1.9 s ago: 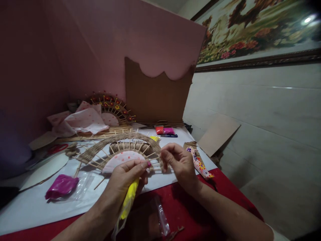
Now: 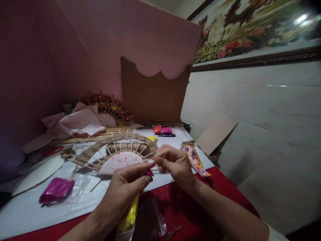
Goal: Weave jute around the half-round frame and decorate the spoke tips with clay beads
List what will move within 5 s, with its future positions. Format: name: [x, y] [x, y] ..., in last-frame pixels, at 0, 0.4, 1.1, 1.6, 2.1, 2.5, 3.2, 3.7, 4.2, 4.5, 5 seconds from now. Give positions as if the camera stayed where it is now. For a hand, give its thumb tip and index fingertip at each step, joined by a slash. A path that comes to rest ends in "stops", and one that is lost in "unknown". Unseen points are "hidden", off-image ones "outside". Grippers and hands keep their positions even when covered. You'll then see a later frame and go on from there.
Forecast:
small lump of magenta clay: [149, 173] [149, 174] [148, 172] [149, 168] [149, 167] [144, 171] stops
left hand: [155, 177]/[155, 165] [155, 178]/[155, 165] [153, 175]/[153, 163] [149, 175]/[156, 165] [148, 176]/[157, 165] [147, 174]/[151, 164] stops
right hand: [155, 159]/[155, 160] [161, 154]/[159, 158] [155, 159]/[150, 162] [152, 164]/[147, 162] [152, 164]/[148, 163] [157, 154]/[154, 153] [162, 142]/[166, 144] [167, 147]/[166, 146] stops

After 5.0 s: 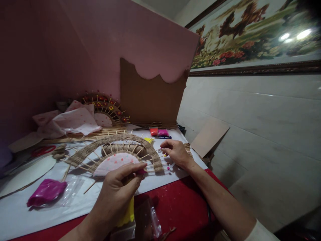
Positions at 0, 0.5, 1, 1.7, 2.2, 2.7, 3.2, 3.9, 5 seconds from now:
bag of yellow clay: [127, 215] [128, 215] [117, 189] [117, 189] [117, 189] [117, 189] [117, 189] [118, 189] [119, 199]
small lump of magenta clay: [141, 172] [141, 172] [123, 159] [123, 159] [123, 159] [123, 159] [123, 159] [124, 159] [138, 162]
left hand: [144, 173]/[148, 165] [145, 173]/[148, 165] [132, 160]/[128, 153] [131, 161]/[128, 154] [131, 161]/[127, 153] [131, 160]/[128, 153] [132, 161]/[128, 154] [132, 161]/[128, 154] [140, 163]/[144, 166]
right hand: [163, 149]/[161, 149] [163, 149]/[160, 149] [164, 148]/[162, 149] [163, 149]/[160, 151] [164, 149]/[160, 150] [164, 150]/[159, 150] [162, 150]/[160, 148] [161, 149]/[159, 147] [142, 163]/[137, 162]

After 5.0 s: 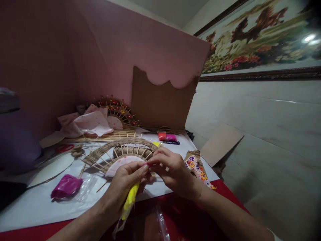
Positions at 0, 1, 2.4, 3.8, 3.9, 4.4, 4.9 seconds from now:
bag of yellow clay: [130, 199] [134, 200] [135, 202] [142, 169] stops
small lump of magenta clay: [149, 165] [151, 167] [151, 172] hidden hidden hidden hidden
left hand: [151, 166]/[154, 169] [153, 164]/[151, 181] [148, 160]/[152, 178] [148, 164]/[147, 161] [147, 166]/[145, 159] stops
right hand: [152, 167]/[147, 165] [157, 167]/[151, 164] [152, 175]/[148, 170] [160, 172]/[149, 164] [161, 171]/[149, 160] [160, 179]/[143, 168] [159, 175]/[146, 162]

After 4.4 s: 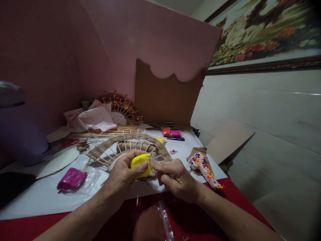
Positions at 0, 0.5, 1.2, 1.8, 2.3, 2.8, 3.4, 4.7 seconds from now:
bag of yellow clay: [142, 165] [144, 165] [145, 167] [146, 169] [141, 163] [141, 163] [143, 175] [132, 193]
zip bag of brown clay: [152, 224] [152, 224] [152, 224] [152, 224] [152, 224] [152, 224] [152, 224] [152, 232]
left hand: [150, 162]/[148, 155] [149, 160]/[147, 154] [151, 162]/[151, 158] [152, 162]/[155, 162] [147, 157]/[148, 156] [146, 156]/[148, 156] [156, 168]/[155, 168] [153, 162]/[149, 176]
right hand: [163, 175]/[145, 164] [162, 171]/[149, 158] [162, 173]/[148, 157] [161, 174]/[147, 156] [162, 172]/[149, 159] [158, 171]/[151, 161] [160, 168]/[158, 169] [164, 215]/[173, 224]

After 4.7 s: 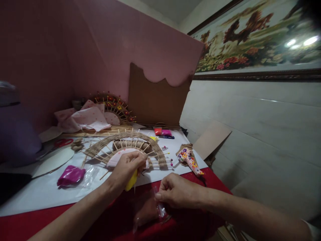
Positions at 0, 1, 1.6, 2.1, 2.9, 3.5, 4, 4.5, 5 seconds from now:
bag of yellow clay: [132, 181] hidden hidden hidden [125, 187] [125, 187] [127, 185] hidden hidden
zip bag of brown clay: [149, 210] [148, 188] [148, 191] [150, 190] [150, 177] [149, 175] [149, 175] [152, 176] [156, 163]
small lump of magenta clay: hidden hidden [188, 140] [171, 177] [170, 171] [168, 165] [168, 165] [169, 170] [172, 169]
left hand: [149, 155]/[146, 167] [152, 161]/[149, 169] [146, 150]/[143, 162] [158, 176]/[155, 172] [157, 166]/[154, 173] [153, 163]/[150, 172] [154, 162]/[150, 171] [156, 164]/[151, 174] [163, 157]/[159, 172]
right hand: [158, 198]/[166, 204] [161, 179]/[160, 184] [182, 141]/[180, 138] [162, 177]/[162, 183] [157, 167]/[160, 176] [153, 167]/[156, 174] [155, 168]/[155, 172] [158, 171]/[155, 179] [163, 165]/[161, 171]

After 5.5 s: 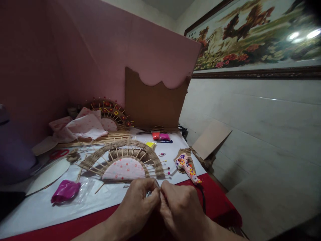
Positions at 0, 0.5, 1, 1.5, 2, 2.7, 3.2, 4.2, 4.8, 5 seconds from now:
zip bag of brown clay: [153, 192] [154, 192] [154, 192] [154, 194] [159, 189] [162, 200] [160, 197] [163, 199] [161, 198] [160, 202]
left hand: [157, 192]/[156, 201] [155, 194]/[152, 207] [158, 192]/[154, 208] [163, 195]/[156, 215] [161, 190]/[160, 177] [162, 193]/[166, 193] [160, 188]/[165, 188] [161, 191]/[165, 193] [161, 190]/[163, 193] [162, 194]/[165, 196]
right hand: [164, 190]/[162, 197] [165, 203]/[161, 205] [165, 203]/[160, 194] [166, 200]/[156, 186] [169, 190]/[162, 188] [167, 197]/[166, 200] [171, 199]/[164, 193] [171, 192]/[171, 198] [174, 199]/[166, 195] [173, 204]/[165, 201]

